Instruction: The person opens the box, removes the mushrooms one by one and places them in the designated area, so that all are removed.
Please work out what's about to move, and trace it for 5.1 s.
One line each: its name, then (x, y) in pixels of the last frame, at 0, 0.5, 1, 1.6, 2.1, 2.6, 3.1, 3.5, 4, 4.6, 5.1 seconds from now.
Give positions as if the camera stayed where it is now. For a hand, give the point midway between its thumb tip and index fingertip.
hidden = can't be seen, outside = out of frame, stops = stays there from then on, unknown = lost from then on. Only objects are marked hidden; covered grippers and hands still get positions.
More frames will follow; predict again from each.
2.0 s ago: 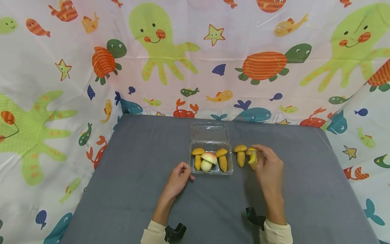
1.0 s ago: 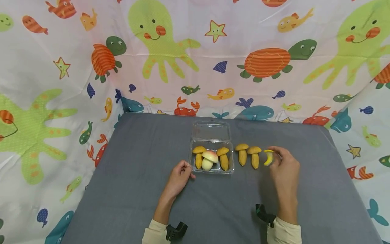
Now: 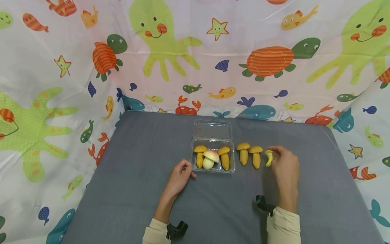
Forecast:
right hand: (273, 150) (273, 149) (271, 150) (272, 150) (275, 150) (270, 143) (257, 134) (237, 137) (214, 149) (211, 155) (212, 156)

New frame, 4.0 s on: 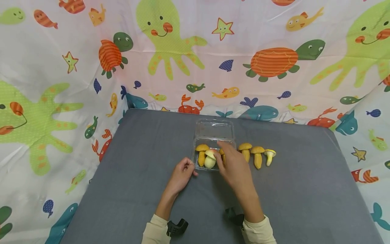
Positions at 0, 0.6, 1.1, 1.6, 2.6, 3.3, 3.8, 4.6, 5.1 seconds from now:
white mushroom with pink cap: (211, 159) (211, 159) (211, 159) (211, 159) (211, 158) (212, 156) (219, 151) (235, 147) (247, 148)
right hand: (217, 148) (213, 154) (214, 155) (213, 154) (215, 154) (217, 151) (225, 147) (242, 143) (254, 144)

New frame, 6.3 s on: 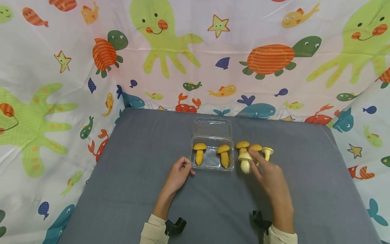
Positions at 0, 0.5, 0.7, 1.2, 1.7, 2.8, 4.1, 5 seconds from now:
white mushroom with pink cap: (246, 162) (243, 167) (242, 168) (241, 169) (241, 171) stops
right hand: (251, 157) (248, 162) (248, 162) (246, 165) (246, 168) (247, 164) (254, 147) (233, 146)

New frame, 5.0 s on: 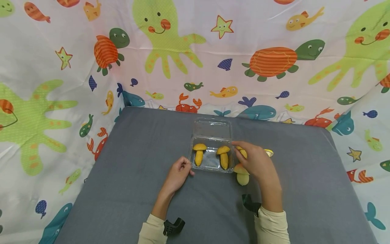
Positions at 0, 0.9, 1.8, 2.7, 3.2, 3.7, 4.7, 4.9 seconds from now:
orange-yellow mushroom: (224, 157) (224, 157) (223, 157) (219, 157) (220, 156) (221, 155) (227, 151) (231, 150)
right hand: (234, 147) (223, 150) (223, 151) (220, 149) (222, 148) (223, 148) (230, 143) (235, 142)

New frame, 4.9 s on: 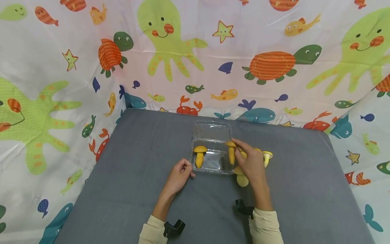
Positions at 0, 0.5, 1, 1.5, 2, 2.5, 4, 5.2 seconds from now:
orange-yellow mushroom: (231, 152) (241, 153) (249, 154) (257, 160) (262, 166) (263, 172) (261, 181) (256, 182)
right hand: (235, 144) (246, 145) (255, 145) (261, 151) (267, 157) (267, 164) (263, 172) (261, 175)

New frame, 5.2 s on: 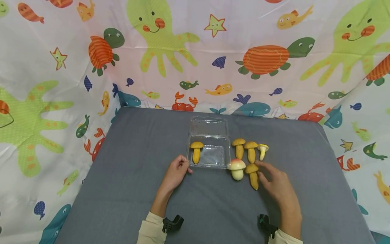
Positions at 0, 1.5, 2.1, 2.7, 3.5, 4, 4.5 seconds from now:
right hand: (258, 168) (259, 154) (247, 144) (233, 140) (210, 143) (205, 147) (199, 147)

